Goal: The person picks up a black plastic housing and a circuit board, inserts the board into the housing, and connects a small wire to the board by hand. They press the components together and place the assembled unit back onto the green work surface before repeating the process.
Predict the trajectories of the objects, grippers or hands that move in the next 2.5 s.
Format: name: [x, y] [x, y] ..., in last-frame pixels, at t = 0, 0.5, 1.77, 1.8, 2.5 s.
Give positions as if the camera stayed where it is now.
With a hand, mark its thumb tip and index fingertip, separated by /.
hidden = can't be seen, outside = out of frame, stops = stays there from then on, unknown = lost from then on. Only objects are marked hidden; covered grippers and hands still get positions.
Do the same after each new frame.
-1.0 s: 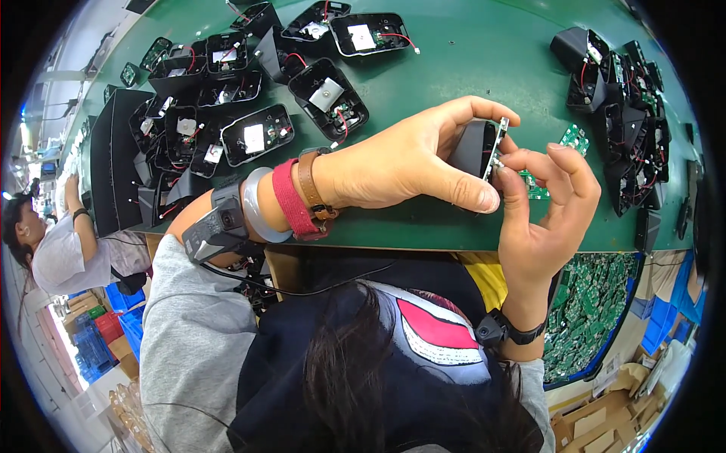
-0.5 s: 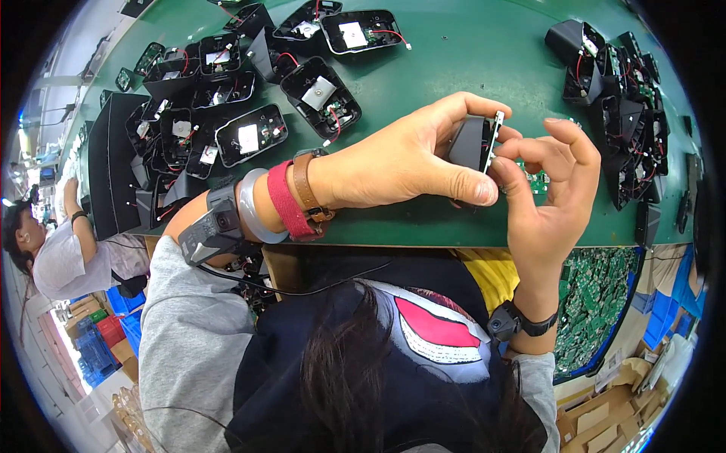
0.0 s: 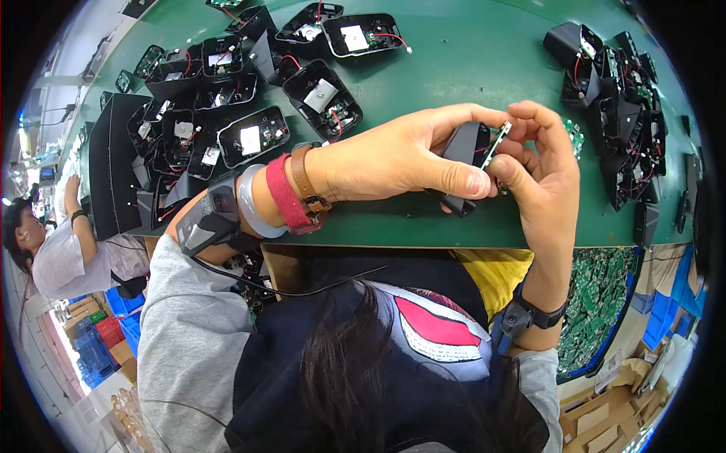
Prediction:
black plastic housing: [463, 161] [485, 166] [476, 145] [474, 146] outside
green circuit board: [496, 146] [517, 141] [475, 133] [471, 135] outside
left hand: [496, 195]/[505, 125] [499, 162]/[514, 135] [478, 165]/[497, 111] [477, 167]/[496, 110] outside
right hand: [493, 159]/[511, 111] [552, 145]/[543, 118] [474, 167]/[501, 109] [472, 167]/[500, 110] [536, 173]/[535, 164]

